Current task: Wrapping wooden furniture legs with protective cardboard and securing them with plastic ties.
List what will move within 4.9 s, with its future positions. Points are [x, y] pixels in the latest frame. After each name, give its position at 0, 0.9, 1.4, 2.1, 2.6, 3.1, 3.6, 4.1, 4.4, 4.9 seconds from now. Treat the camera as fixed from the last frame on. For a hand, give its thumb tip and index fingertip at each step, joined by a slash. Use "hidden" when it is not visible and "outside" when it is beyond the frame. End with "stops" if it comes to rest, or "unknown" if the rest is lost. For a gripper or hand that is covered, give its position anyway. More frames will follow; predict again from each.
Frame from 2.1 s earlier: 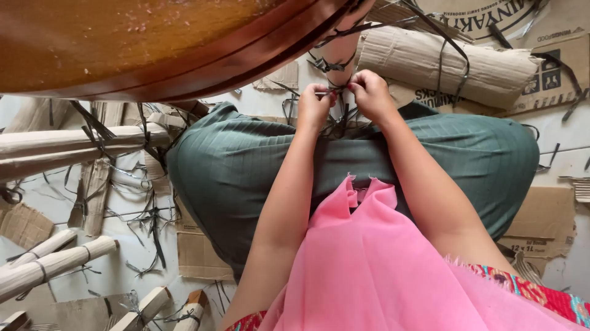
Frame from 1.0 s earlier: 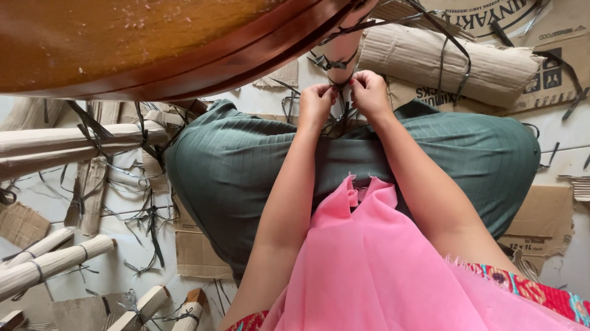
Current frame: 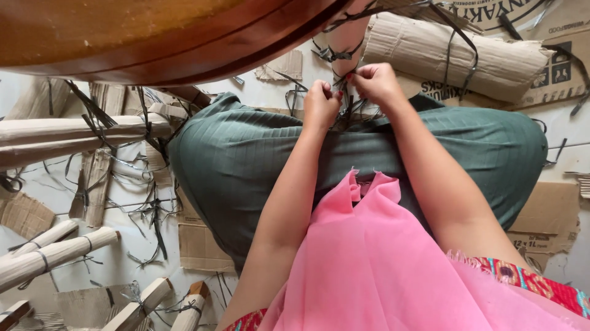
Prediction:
round wooden chair: [175, 32] [175, 32] [175, 32] outside outside outside outside outside outside outside
black plastic tie: [342, 81] [363, 93] [371, 86] hidden hidden hidden hidden hidden hidden hidden
left hand: [337, 94]/[330, 91] [346, 114]/[345, 107] [321, 108]/[322, 89] [274, 103]/[181, 98] [280, 94]/[130, 100] [284, 92]/[97, 58] [176, 62]/[51, 42] [67, 48]/outside outside [259, 87]/[175, 97]
right hand: [347, 76]/[352, 83] [369, 102]/[370, 107] [371, 102]/[371, 102] [316, 58]/[343, 4] [321, 61]/[335, 38] [344, 80]/[363, 56] [288, 89]/[314, 65] [219, 105]/[245, 70] [200, 103]/[221, 68] outside

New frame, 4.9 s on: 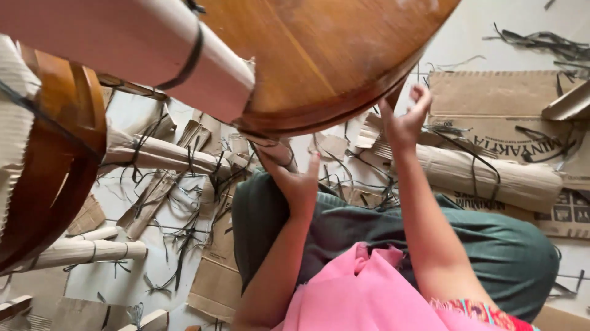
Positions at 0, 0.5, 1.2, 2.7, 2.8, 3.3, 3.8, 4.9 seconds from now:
round wooden chair: [318, 55] [329, 83] [348, 106] [303, 111] stops
left hand: [317, 153]/[258, 144] [288, 140]/[256, 122] [267, 129]/[253, 119] [361, 218]/[360, 213] [363, 219]/[359, 220] [352, 188]/[341, 189] [349, 178]/[339, 185] [366, 181]/[367, 182]
right hand: [379, 98]/[417, 84] [383, 99]/[395, 78] [397, 151]/[413, 141] [343, 177]/[343, 174] [339, 175]/[342, 166] [365, 179]/[366, 177] [342, 173]/[345, 171] [419, 152]/[421, 152]

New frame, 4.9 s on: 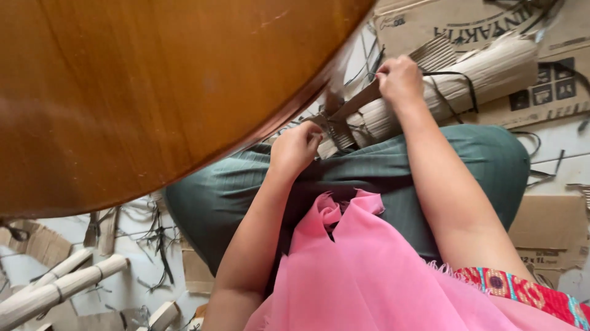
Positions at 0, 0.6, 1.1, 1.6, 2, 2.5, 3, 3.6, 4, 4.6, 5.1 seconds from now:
corrugated cardboard strip: [419, 63] [419, 63] [419, 63] [428, 76] [382, 80] [370, 97] [330, 147] [353, 108] [343, 93] [344, 96] [349, 96]
black plastic tie: [330, 120] [325, 125] [321, 122] [328, 117] [325, 123] [373, 117] [343, 140] [369, 111] [388, 89] [391, 113] [394, 129]
left hand: [317, 137]/[319, 136] [317, 104]/[315, 98] [298, 120]/[295, 123] [329, 124]/[308, 105] [327, 130]/[312, 104] [313, 142]/[297, 97] [316, 168]/[295, 120] [326, 135]/[319, 130] [314, 105]/[306, 96] [309, 103]/[300, 100] [314, 107]/[310, 104]
right hand: [377, 74]/[379, 73] [349, 77]/[352, 87] [365, 76]/[357, 69] [385, 91]/[376, 89] [384, 86]/[391, 80] [376, 121]/[377, 128] [353, 162]/[348, 145] [363, 111]/[368, 116] [346, 87]/[382, 73] [429, 123]/[436, 130] [395, 116]/[376, 82]

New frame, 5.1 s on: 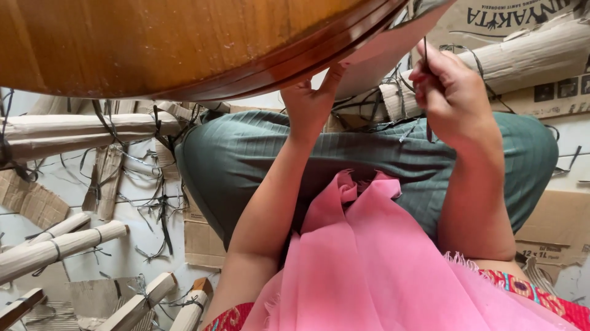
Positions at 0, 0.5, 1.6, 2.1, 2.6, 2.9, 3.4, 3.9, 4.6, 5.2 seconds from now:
corrugated cardboard strip: [383, 55] [387, 50] [380, 50] [369, 50] [370, 60] [376, 49] [377, 52] [375, 54] [373, 55] [369, 61]
black plastic tie: [427, 92] [430, 91] [417, 42] [449, 22] [396, 71] [372, 92] [371, 89] [381, 81] [376, 73] [380, 64]
left hand: [345, 65]/[340, 61] [347, 75]/[328, 87] [315, 65]/[313, 61] [300, 73]/[302, 76] [322, 75]/[318, 73] [332, 78]/[328, 71] [351, 96]/[362, 95] [366, 84]/[375, 80] [361, 86]/[373, 80] [357, 79]/[339, 82]
right hand: [428, 80]/[412, 42] [440, 33]/[455, 45] outside [403, 25]/[403, 24] [379, 82]/[387, 76] [343, 73]/[358, 77] [351, 77]/[355, 79] [374, 97]/[360, 98] [366, 102]/[373, 83] [370, 84]/[359, 83]

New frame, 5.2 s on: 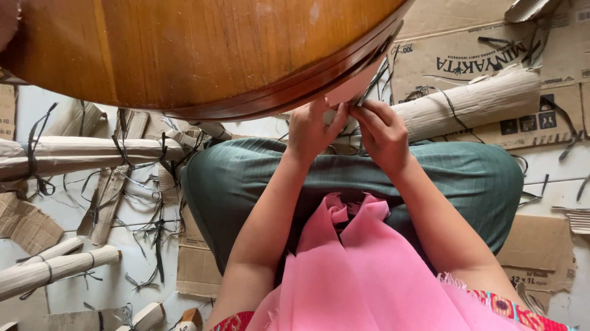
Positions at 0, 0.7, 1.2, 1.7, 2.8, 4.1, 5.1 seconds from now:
black plastic tie: [364, 94] [351, 101] [343, 107] [352, 104] [356, 101] [343, 99] [345, 100]
left hand: [346, 106]/[331, 109] [334, 108]/[343, 111] [320, 108]/[330, 110] [347, 119]/[344, 119] [339, 108]/[345, 96] [338, 101]/[342, 100] [336, 108]/[319, 89]
right hand: [357, 110]/[347, 108] [355, 112]/[346, 114] [357, 110]/[352, 115] [366, 86]/[372, 86] [367, 102]/[362, 107] [353, 102]/[345, 103] [358, 101]/[344, 97]

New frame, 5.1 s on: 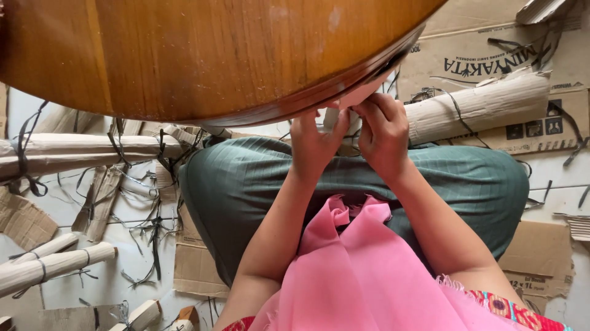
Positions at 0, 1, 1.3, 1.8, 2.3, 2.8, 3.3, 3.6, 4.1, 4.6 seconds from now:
corrugated cardboard strip: [361, 92] [361, 92] [361, 92] [361, 92] [361, 92] [362, 89] [370, 83] [352, 102] [348, 105] [345, 109]
black plastic tie: [355, 108] [384, 76] [384, 76] [384, 76] [384, 76] [384, 76] hidden hidden hidden hidden
black plastic tie: hidden hidden [385, 112] [384, 109] [419, 72] [401, 61] [353, 98] [342, 106] stops
left hand: [342, 112]/[325, 92] [322, 113]/[308, 104] [338, 159]/[333, 144] [341, 153]/[332, 138] [339, 135]/[334, 129] [347, 91]/[327, 79] [347, 89]/[338, 79] [334, 60]/[331, 52] [301, 96]/[306, 94] [319, 115]/[331, 111]
right hand: [366, 105]/[352, 102] [380, 97]/[383, 93] [389, 131]/[388, 125] [386, 112]/[386, 113] [428, 84]/[424, 83] [402, 66]/[405, 59] [356, 89]/[384, 73] [358, 95]/[364, 60] [358, 81]/[376, 77] [346, 68]/[381, 59]

